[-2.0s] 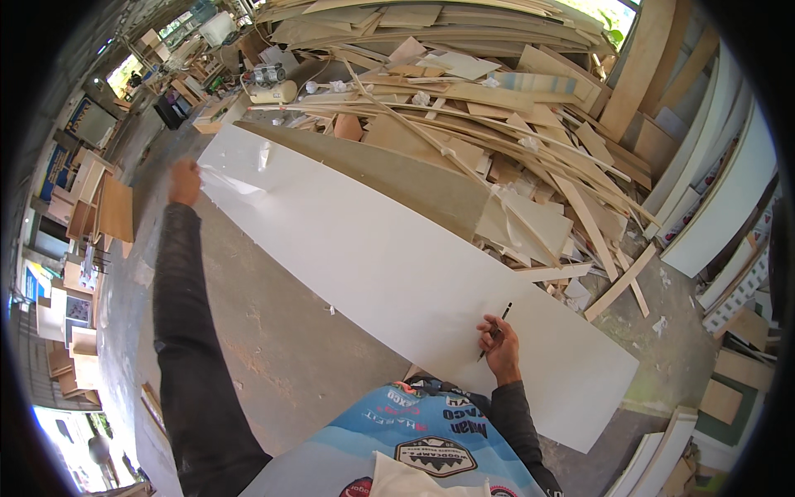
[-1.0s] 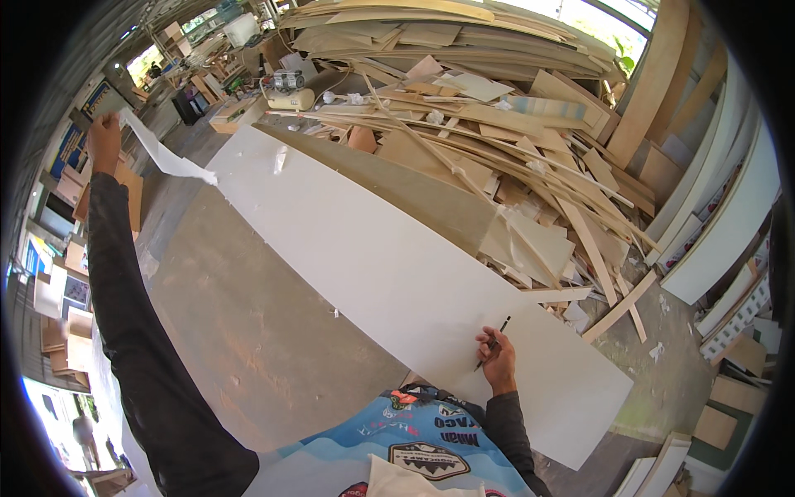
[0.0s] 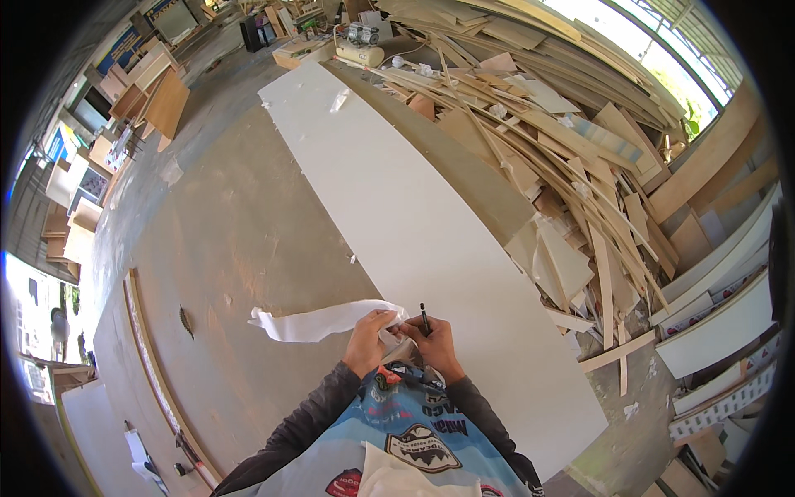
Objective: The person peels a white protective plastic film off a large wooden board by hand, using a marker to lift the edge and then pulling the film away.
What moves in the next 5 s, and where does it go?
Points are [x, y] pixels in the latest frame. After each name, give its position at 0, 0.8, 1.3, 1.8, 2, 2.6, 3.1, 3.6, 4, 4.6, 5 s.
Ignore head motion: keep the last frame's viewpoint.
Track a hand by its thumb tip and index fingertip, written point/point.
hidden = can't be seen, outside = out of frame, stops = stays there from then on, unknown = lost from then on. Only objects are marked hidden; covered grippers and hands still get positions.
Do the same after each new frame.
black marker: [425, 321] [433, 312] [453, 323] [475, 326] [471, 344] [506, 331] [494, 345] [519, 363] [539, 376] [524, 348] [502, 332]
long strip of white film: [329, 321] [416, 309] [413, 297] [453, 336] [437, 315] [471, 340] [485, 331] [504, 334] [518, 354] [509, 339] [608, 202]
left hand: [391, 318]/[391, 314] [408, 307]/[420, 295] [393, 261]/[405, 270] [435, 285]/[444, 297] [422, 276]/[432, 301] [476, 304]/[477, 309] [477, 312]/[497, 321] [500, 326]/[513, 318] [511, 355]/[527, 344] [500, 325]/[517, 311] [372, 249]/[373, 249]
right hand: [404, 331]/[407, 315] [418, 312]/[421, 309] [436, 320]/[436, 309] [448, 329]/[453, 309] [451, 331]/[457, 318] [486, 320]/[495, 314] [482, 329]/[498, 316] [491, 347]/[511, 329] [513, 356]/[522, 350] [518, 340]/[522, 336] [586, 275]/[601, 266]

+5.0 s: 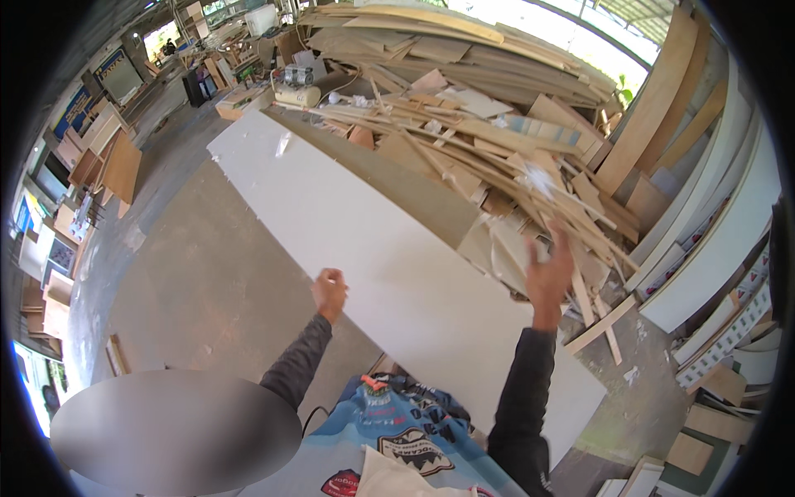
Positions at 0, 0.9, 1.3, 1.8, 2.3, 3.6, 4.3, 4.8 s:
long white board: [385, 273] [385, 273] [385, 273] [308, 226] [337, 208] [357, 224] [356, 312] [364, 308]
black marker: [468, 327] [423, 310] [429, 298] [474, 249] [490, 219] [481, 186] [432, 165] [413, 132]
left hand: [331, 279]/[332, 279] [402, 306]/[403, 310] [382, 302]/[396, 302] [369, 282]/[347, 296] [393, 264]/[379, 279] [365, 269]/[368, 270] [429, 310]/[424, 311] [434, 303]/[437, 303]
right hand: [534, 251]/[547, 239] [420, 312]/[413, 297] [423, 293]/[418, 290] [465, 246]/[481, 255] [480, 213]/[497, 222] [471, 187]/[482, 189] [426, 172]/[431, 166] [411, 137]/[410, 134]

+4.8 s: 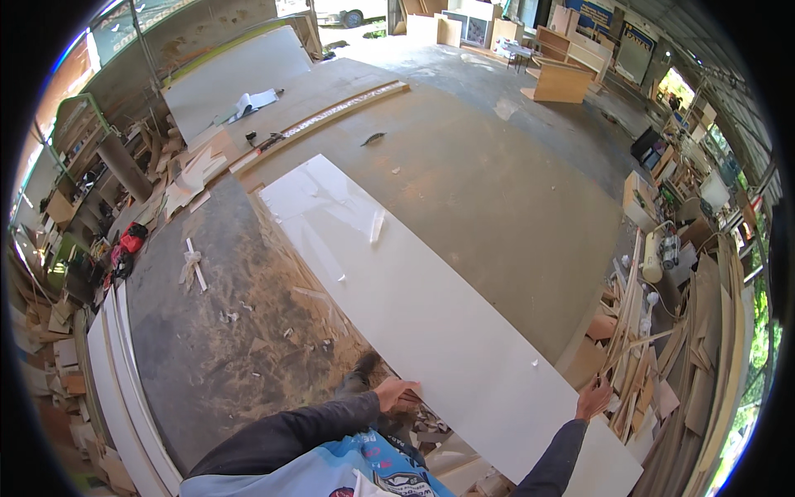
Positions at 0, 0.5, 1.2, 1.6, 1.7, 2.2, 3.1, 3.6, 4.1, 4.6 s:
long white board: [429, 323] [429, 327] [411, 314] stops
black marker: [599, 381] [488, 456] [380, 386] [379, 340] [375, 323] [358, 299] [311, 256] [282, 217] [313, 259] [318, 248]
crumpled bunch of white film: [376, 227] [376, 227] [350, 192] [314, 162] [307, 161] [292, 149] [265, 128] [270, 152] [293, 165] [293, 162]
left hand: [416, 383]/[417, 388] [374, 269]/[359, 275] [365, 211]/[359, 221] [319, 169]/[314, 179] [307, 164]/[304, 173] [288, 156]/[292, 160] [282, 150]/[281, 157] [276, 217]/[280, 217] [296, 188]/[293, 190] [298, 193]/[298, 193]
right hand: [593, 379]/[597, 379] [492, 444]/[492, 444] [384, 374]/[383, 378] [375, 333]/[378, 337] [369, 319]/[376, 321] [352, 299]/[363, 299] [307, 254]/[313, 256] [271, 214]/[273, 216] [308, 258]/[316, 258] [307, 250]/[318, 250]

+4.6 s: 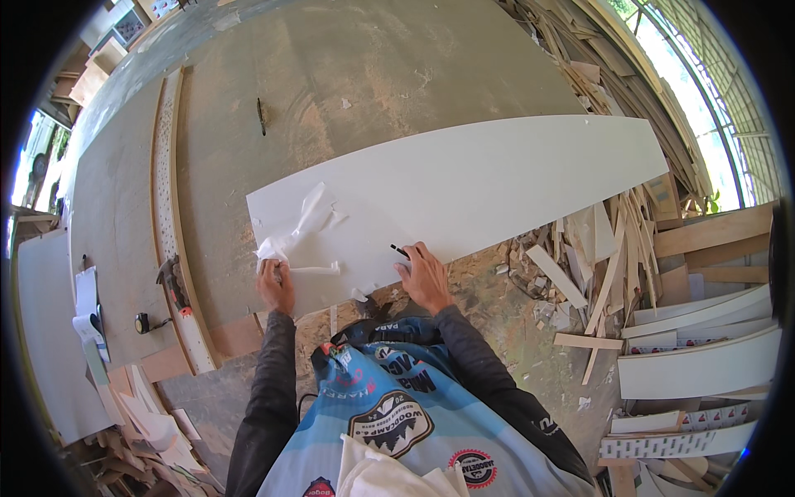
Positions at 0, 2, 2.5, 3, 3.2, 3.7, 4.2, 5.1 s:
black marker: [401, 252] [452, 255] [457, 256] [462, 261] [424, 272] [399, 261] [403, 252] [374, 260]
crumpled bunch of white film: [291, 236] [296, 235] [296, 236] [299, 237] [323, 237] [336, 243] [305, 241] [309, 240]
left hand: [283, 264]/[280, 265] [281, 263]/[279, 266] [282, 264]/[279, 265] [286, 266]/[283, 265] [319, 266]/[316, 264] [334, 282]/[340, 270] [296, 269]/[291, 264] [303, 275]/[299, 268]
right hand: [399, 267]/[405, 252] [451, 260]/[458, 258] [453, 257]/[459, 259] [449, 262]/[451, 267] [415, 277]/[419, 276] [389, 273]/[388, 275] [399, 264]/[406, 252] [373, 270]/[377, 265]

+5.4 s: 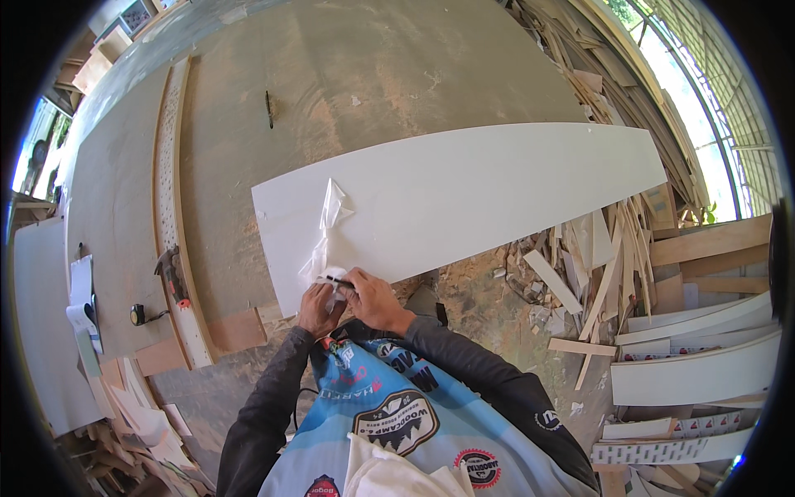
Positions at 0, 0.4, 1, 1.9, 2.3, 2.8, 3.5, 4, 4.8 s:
black marker: [340, 282] [347, 250] [370, 264] [346, 259] [359, 253] [410, 247] [320, 228] [316, 269] [324, 297]
crumpled bunch of white film: [325, 251] [306, 229] [343, 206] [252, 274] [273, 307] [352, 305] [281, 279] [236, 310] [265, 324]
left hand: [339, 298]/[338, 291] [312, 259]/[281, 238] [355, 212]/[352, 199] [255, 283]/[255, 286] [275, 300]/[271, 289] [355, 292]/[359, 285] [273, 265]/[265, 244] [218, 298]/[223, 297] [260, 313]/[267, 318]
right hand: [342, 290]/[346, 282] [347, 265]/[350, 249] [371, 283]/[372, 263] [353, 268]/[350, 256] [366, 256]/[368, 251] [400, 250]/[406, 249] [310, 237]/[312, 232] [315, 283]/[309, 275] [334, 291]/[332, 287]

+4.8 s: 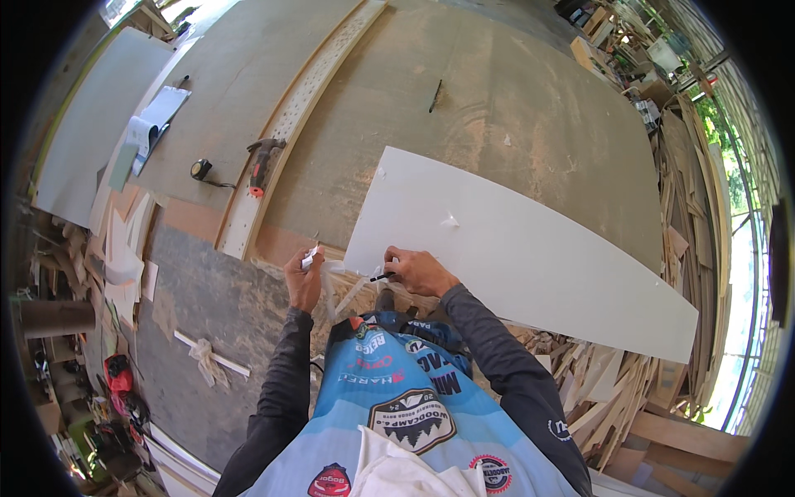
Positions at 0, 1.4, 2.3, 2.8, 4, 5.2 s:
black marker: [381, 276] [347, 245] [441, 292] [444, 285] [485, 253] [466, 230]
crumpled bunch of white film: [316, 261] [303, 259] [350, 236] [377, 252] [429, 261] [302, 155]
left hand: [319, 249]/[320, 258] [300, 248]/[301, 252] [328, 213]/[342, 224] [384, 253]/[384, 235] [423, 263]/[426, 258] [274, 138]/[277, 142]
right hand: [394, 276]/[394, 272] [354, 252]/[357, 250] [437, 304]/[437, 289] [444, 295]/[446, 287] [477, 256]/[479, 256] [460, 239]/[466, 227]

